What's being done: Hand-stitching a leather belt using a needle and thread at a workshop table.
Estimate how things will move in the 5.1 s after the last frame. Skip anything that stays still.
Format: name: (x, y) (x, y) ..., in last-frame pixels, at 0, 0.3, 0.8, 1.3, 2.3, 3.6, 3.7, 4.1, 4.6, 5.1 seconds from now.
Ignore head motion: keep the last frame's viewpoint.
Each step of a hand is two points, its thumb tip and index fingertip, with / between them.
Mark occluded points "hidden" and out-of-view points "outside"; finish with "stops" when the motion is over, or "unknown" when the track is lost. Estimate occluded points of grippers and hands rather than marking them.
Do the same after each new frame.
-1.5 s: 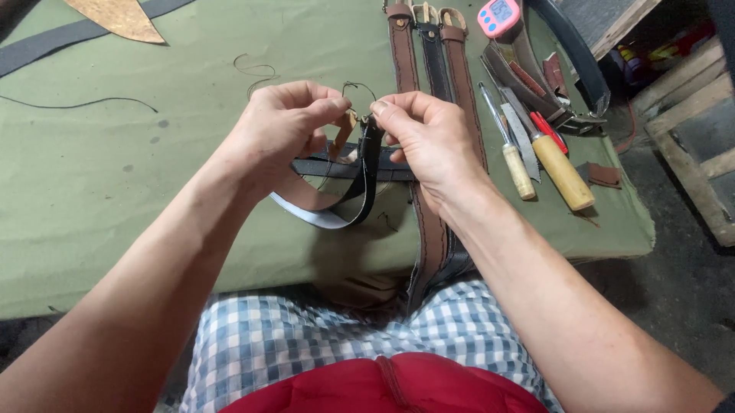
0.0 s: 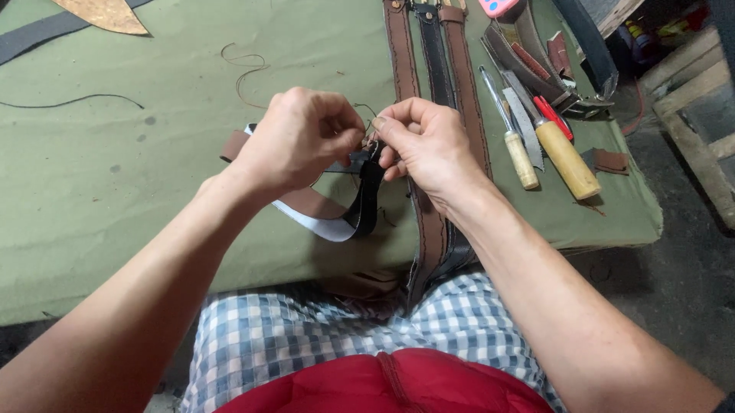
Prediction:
dark stitching thread: (365, 108) (362, 112) (360, 112) (363, 121) (360, 123) (370, 132) (371, 132) (367, 135) (356, 128) (370, 121)
left hand: (358, 137)/(363, 139) (346, 139)/(353, 143) (351, 135)/(355, 139) (356, 137)/(360, 134) (354, 161)/(358, 134) (357, 159)/(361, 152) (355, 154)/(359, 154) (358, 142)/(363, 157) (360, 151)/(356, 161) (364, 136)/(367, 141)
right hand: (380, 121)/(376, 124) (376, 126)/(372, 131) (370, 129)/(370, 132) (363, 135)/(365, 135) (364, 141)/(374, 129) (367, 138)/(365, 132) (369, 138)/(366, 133) (366, 139)/(364, 138) (359, 143)/(358, 137) (367, 130)/(368, 129)

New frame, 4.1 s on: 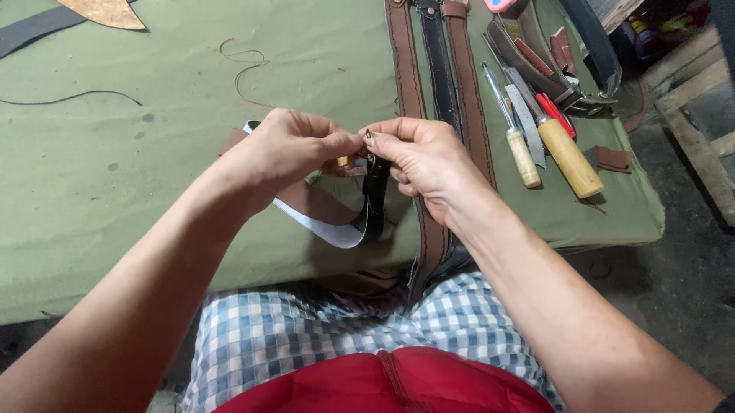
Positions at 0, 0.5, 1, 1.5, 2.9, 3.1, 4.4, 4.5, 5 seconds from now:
dark stitching thread: (367, 134) (356, 128) (370, 120) (370, 118) (375, 118) (379, 116) (376, 120) (377, 123) (369, 136)
left hand: (358, 142)/(363, 157) (360, 151)/(356, 161) (364, 136)/(367, 140) (365, 141)/(364, 142) (373, 139)/(370, 138) (371, 135)/(372, 130) (362, 145)/(369, 140) stops

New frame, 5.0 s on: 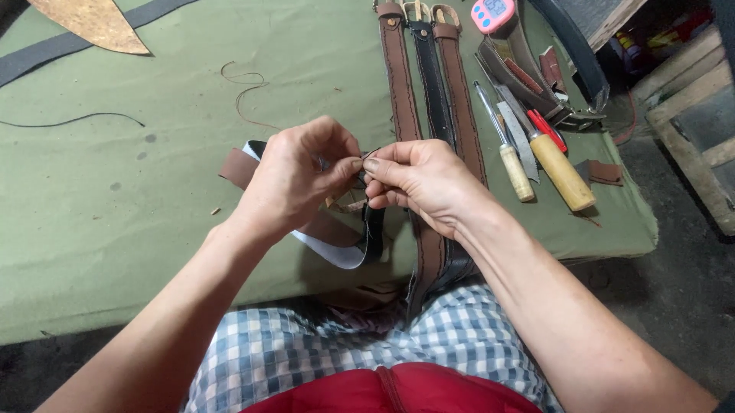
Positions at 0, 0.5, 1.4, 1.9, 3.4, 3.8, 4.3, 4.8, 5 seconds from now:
black leather belt with white lining: (372, 232) (370, 231) (368, 224) (364, 222) stops
dark stitching thread: (366, 155) (361, 156) (367, 136) (366, 135) (361, 148) (362, 144) (366, 160) (364, 171) (368, 174)
left hand: (359, 170)/(364, 156) (359, 172)/(363, 156) (364, 162)/(363, 159) (356, 165)/(356, 166) (346, 146)/(356, 164) (354, 154)/(365, 155) (345, 166)/(346, 174) (321, 162)/(326, 171) (328, 166)/(330, 175)
right hand: (366, 164)/(363, 168) (363, 164)/(359, 171) (365, 144)/(364, 153) (366, 142)/(364, 147) (364, 150)/(365, 152) (364, 148)/(359, 145) (376, 162)/(373, 160) (376, 171)/(373, 171) (384, 173)/(381, 174)

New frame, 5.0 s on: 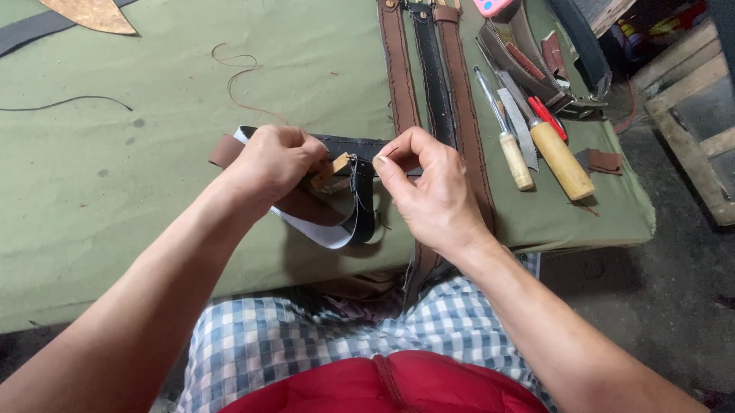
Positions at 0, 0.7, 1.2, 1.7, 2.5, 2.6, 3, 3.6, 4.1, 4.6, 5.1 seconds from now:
dark stitching thread: (367, 161) (367, 136) (362, 143) (364, 146) (367, 135) (367, 136) (367, 136) (365, 138) (371, 135) (378, 128) (378, 136)
left hand: (325, 152)/(328, 161) (337, 113)/(340, 121) (344, 119)/(351, 131) (346, 128)/(352, 140) (342, 119)/(349, 134) (340, 121)/(347, 132) (341, 118)/(345, 133) (354, 111)/(354, 122) (358, 109)/(358, 121) (351, 96)/(358, 109) (362, 104)/(366, 117)
right hand: (384, 159)/(381, 160) (376, 131)/(377, 133) (369, 131)/(370, 137) (375, 129)/(373, 139) (375, 125)/(377, 129) (375, 125)/(376, 130) (378, 126)/(378, 128) (384, 124)/(383, 127) (395, 116)/(395, 118) (399, 106)/(401, 110) (395, 113)/(397, 115)

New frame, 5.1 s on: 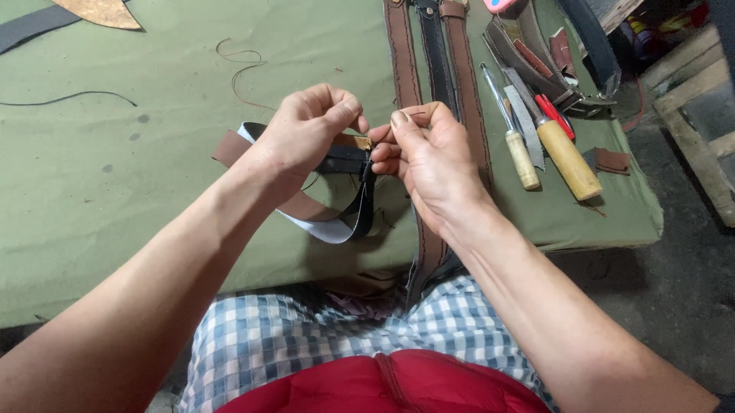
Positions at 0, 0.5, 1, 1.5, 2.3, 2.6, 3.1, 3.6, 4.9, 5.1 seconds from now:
black leather belt with white lining: (363, 203) (370, 210) (372, 216) (375, 215) (374, 217) (372, 214) (372, 212) (367, 202) stops
dark stitching thread: (379, 135) (375, 127) (380, 127) (374, 154) (370, 160) (367, 160) (369, 160) (362, 138) (372, 118) (371, 120)
left hand: (364, 102)/(367, 116) (384, 111)/(369, 114) (397, 120)/(382, 118) (363, 135)/(357, 146) (368, 163)/(359, 178) (359, 158)/(352, 163) (359, 153)/(355, 165) (364, 123)/(340, 124) (384, 121)/(377, 120) (376, 121)/(373, 120)
right hand: (397, 111)/(399, 114) (386, 133)/(380, 132) (376, 141)/(368, 140) (379, 145)/(376, 150) (377, 143)/(376, 146) (384, 144)/(379, 141) (389, 144)/(384, 135) (390, 136)/(386, 120) (376, 134)/(383, 105) (372, 146)/(378, 137)

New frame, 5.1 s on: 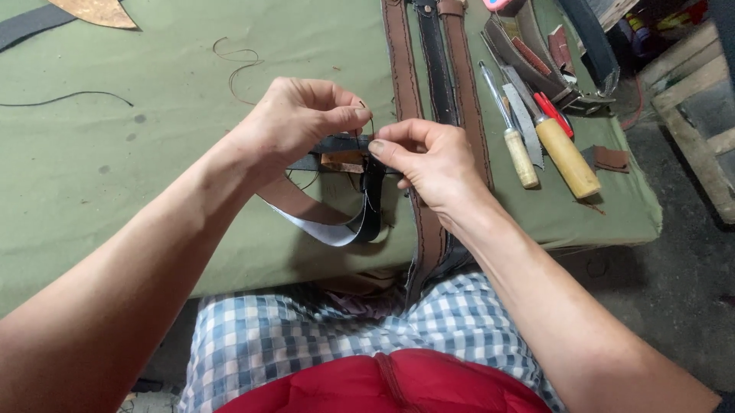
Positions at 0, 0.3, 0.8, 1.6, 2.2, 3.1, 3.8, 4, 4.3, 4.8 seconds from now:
dark stitching thread: (371, 119) (375, 118) (381, 124) (367, 135) (374, 124) (373, 133) (375, 133) (381, 122) stops
left hand: (376, 120)/(373, 119) (363, 112)/(361, 109) (333, 154)/(337, 152) (345, 144)/(345, 140) (353, 134)/(354, 129) (359, 124)/(380, 109) (367, 124)/(387, 111) (348, 113)/(363, 101) (365, 141)/(371, 135) (375, 145)/(379, 138)
right hand: (372, 145)/(378, 136) (376, 142)/(378, 142) (383, 148)/(386, 151) (384, 152)/(379, 156) (378, 144)/(378, 147) stops

